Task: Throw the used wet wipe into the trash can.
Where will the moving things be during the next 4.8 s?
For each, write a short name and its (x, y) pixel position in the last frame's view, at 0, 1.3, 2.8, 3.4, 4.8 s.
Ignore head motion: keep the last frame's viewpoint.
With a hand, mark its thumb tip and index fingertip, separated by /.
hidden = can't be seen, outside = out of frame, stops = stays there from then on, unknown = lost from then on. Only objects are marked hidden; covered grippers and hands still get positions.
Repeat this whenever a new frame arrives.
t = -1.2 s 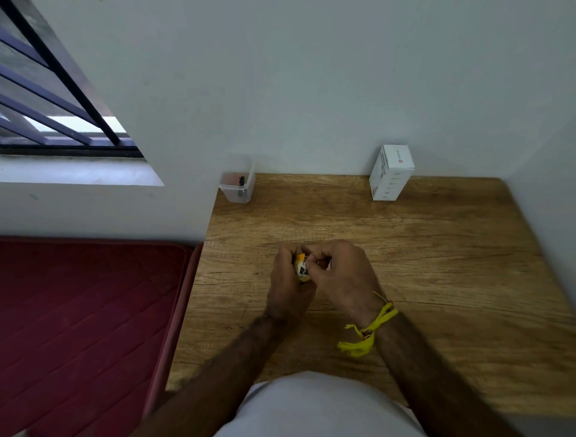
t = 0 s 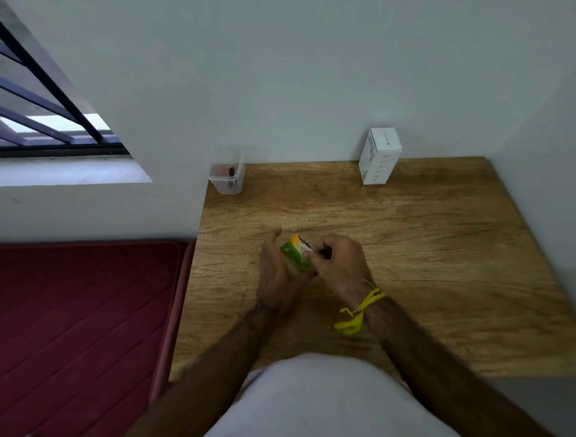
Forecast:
green and yellow wet wipe packet: (297, 252) (336, 277) (404, 420) (404, 420) hidden
left hand: (315, 267)/(279, 233) (298, 285)/(292, 268) (394, 428)/(395, 407) (471, 421)/(483, 396) (287, 243)/(259, 219)
right hand: (308, 252)/(313, 257) (342, 284)/(344, 287) outside (488, 398)/(491, 388) (334, 238)/(361, 230)

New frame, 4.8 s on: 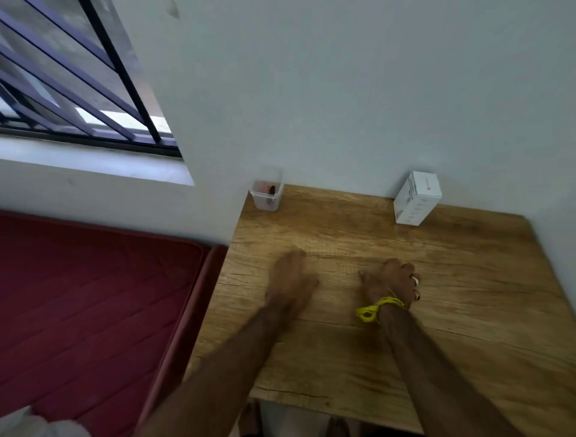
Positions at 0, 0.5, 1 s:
left hand: (316, 268)/(292, 240) (282, 199)/(252, 196) (287, 199)/(260, 202)
right hand: (361, 271)/(389, 269) (376, 241)/(415, 244) (395, 206)/(420, 210)

